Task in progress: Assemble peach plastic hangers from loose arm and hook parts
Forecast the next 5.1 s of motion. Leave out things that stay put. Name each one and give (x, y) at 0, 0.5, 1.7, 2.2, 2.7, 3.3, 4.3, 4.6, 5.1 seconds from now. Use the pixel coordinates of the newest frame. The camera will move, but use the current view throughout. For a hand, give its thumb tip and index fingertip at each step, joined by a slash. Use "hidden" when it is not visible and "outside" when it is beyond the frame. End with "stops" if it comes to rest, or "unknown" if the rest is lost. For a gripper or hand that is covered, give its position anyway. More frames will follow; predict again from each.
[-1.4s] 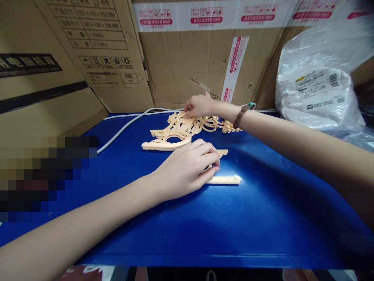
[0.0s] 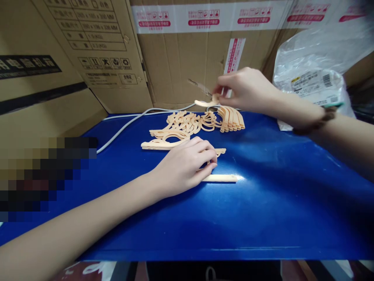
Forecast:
peach folding hanger assembly: (212, 176) (213, 177) (217, 166) (212, 176) (217, 169) (217, 162) (219, 161) stops
peach hanger arm extension with curled notch: (209, 101) (225, 158) (229, 153) (252, 136) (252, 157) (247, 156) (249, 158) (250, 159) (244, 161)
left hand: (215, 163)/(216, 165) (223, 167)/(219, 162) (228, 176)/(213, 176) (229, 191)/(220, 173) (220, 174)/(217, 174) (223, 167)/(214, 170) (223, 165)/(218, 168) (223, 166)/(219, 169) (222, 169)/(229, 163)
right hand: (218, 97)/(215, 98) (237, 152)/(228, 151) (236, 157)/(221, 151) (244, 149)/(267, 148) (247, 166)/(256, 163) (237, 161)/(247, 162) (232, 164)/(250, 174) (233, 164)/(247, 176) (232, 166)/(245, 173)

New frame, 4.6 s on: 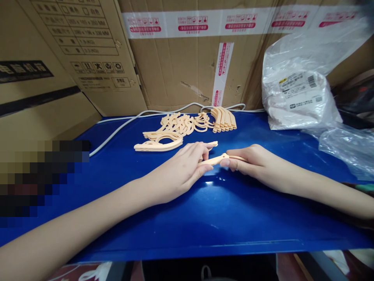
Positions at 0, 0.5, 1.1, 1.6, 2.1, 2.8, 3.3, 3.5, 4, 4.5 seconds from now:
peach hanger arm extension with curled notch: (237, 158) (233, 160) hidden hidden (234, 166) (232, 164) (235, 161) stops
left hand: (211, 165)/(208, 168) (210, 169)/(218, 162) (211, 169)/(220, 161) (210, 170)/(217, 167) (210, 171)/(210, 174) (211, 170)/(211, 176) (210, 168)/(214, 167) (211, 166)/(214, 165) (212, 167)/(212, 166) (211, 166)/(210, 168)
right hand: (221, 163)/(235, 175) (220, 165)/(234, 172) (222, 167)/(235, 168) (224, 169)/(237, 168) (224, 169)/(240, 170) (225, 170)/(239, 169) (219, 166)/(245, 172) (219, 165)/(242, 173) (219, 165)/(238, 173) (219, 161)/(229, 175)

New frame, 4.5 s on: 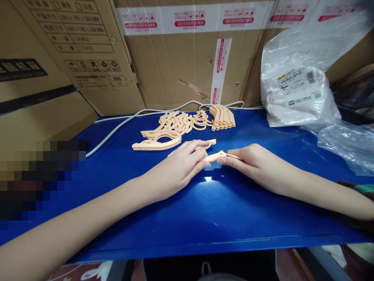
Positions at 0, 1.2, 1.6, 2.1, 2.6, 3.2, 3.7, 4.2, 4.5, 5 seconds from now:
peach folding hanger assembly: (208, 158) (210, 161) (210, 163) (212, 171) (203, 172) (203, 172) (203, 171) (202, 175) stops
peach hanger arm extension with curled notch: (233, 156) (234, 162) (237, 164) (241, 170) (242, 178) (243, 181) (243, 169) (228, 176) (224, 192) (222, 193)
left hand: (209, 163)/(209, 166) (208, 166)/(212, 164) (208, 168)/(211, 170) (211, 170)/(211, 172) (204, 168)/(212, 158) (207, 165)/(205, 152) stops
right hand: (218, 158)/(227, 172) (223, 165)/(241, 167) (222, 166)/(241, 170) (226, 179)/(246, 176) (228, 203)/(243, 182) (224, 207)/(235, 185) (228, 193)/(230, 171) (227, 210)/(228, 185) (226, 224)/(228, 201) (228, 216)/(221, 201)

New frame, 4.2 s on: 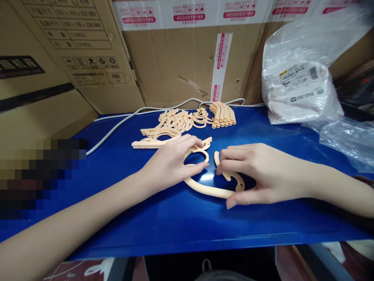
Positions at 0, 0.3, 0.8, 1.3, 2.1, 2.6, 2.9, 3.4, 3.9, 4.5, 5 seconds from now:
peach folding hanger assembly: (202, 173) (201, 177) (201, 176) (204, 168) (206, 164) (211, 164) (222, 169) (223, 168) (212, 170) (211, 166) (179, 126)
peach hanger arm extension with curled notch: (228, 173) (224, 190) (222, 191) (222, 177) (221, 159) (222, 159) (231, 163) hidden hidden hidden hidden
left hand: (207, 163)/(205, 150) (208, 162)/(206, 150) (206, 159)/(206, 151) (202, 153)/(205, 150) (194, 153)/(208, 155) (197, 156)/(208, 147) (201, 161)/(213, 148) (206, 174)/(216, 150) (217, 197)/(210, 138) (213, 188)/(211, 143) (181, 143)/(177, 109)
right hand: (227, 207)/(228, 182) (226, 222)/(228, 199) (228, 213)/(221, 199) (235, 187)/(218, 187) (233, 162)/(227, 163) (230, 152)/(228, 154) (229, 148)/(230, 147) (226, 156)/(224, 153) (223, 191)/(213, 160) (223, 183)/(219, 155) (231, 143)/(228, 136)

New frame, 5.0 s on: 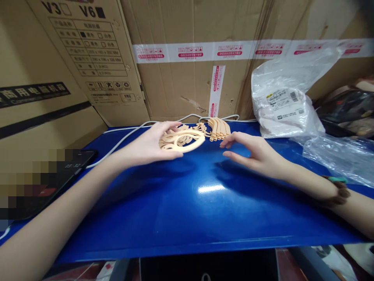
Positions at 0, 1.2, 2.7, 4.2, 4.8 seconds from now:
peach folding hanger assembly: (182, 140) (163, 148) stops
left hand: (183, 155)/(180, 126) (163, 154)/(166, 131) (204, 178)/(211, 164) (201, 178)/(206, 166) unknown
right hand: (225, 155)/(222, 149) (221, 165)/(215, 161) (220, 167)/(214, 160) (198, 134)/(200, 132) (203, 129)/(201, 130)

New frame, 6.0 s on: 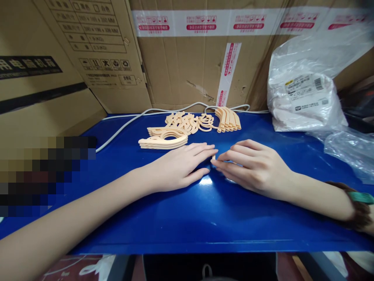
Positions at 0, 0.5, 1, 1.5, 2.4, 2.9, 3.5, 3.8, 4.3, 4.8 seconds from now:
peach hanger hook: (214, 159) (210, 163) (211, 167) (210, 170) (211, 171) (211, 171) (211, 171) (211, 171) (211, 171) (213, 174)
curved peach hanger arm: hidden hidden hidden hidden (234, 117) (234, 117) (233, 115) (233, 115) (232, 112) (230, 107)
left hand: (209, 172)/(218, 154) (209, 171)/(217, 156) (209, 173)/(215, 152) (214, 180)/(216, 151) unknown
right hand: (223, 170)/(216, 168) (221, 180)/(212, 173) (220, 174)/(211, 167) (221, 172)/(213, 165) (231, 115)/(236, 115) (233, 116)/(234, 115) (227, 114)/(235, 115) (225, 114)/(236, 113) (232, 115)/(235, 114) (238, 119)/(231, 109)

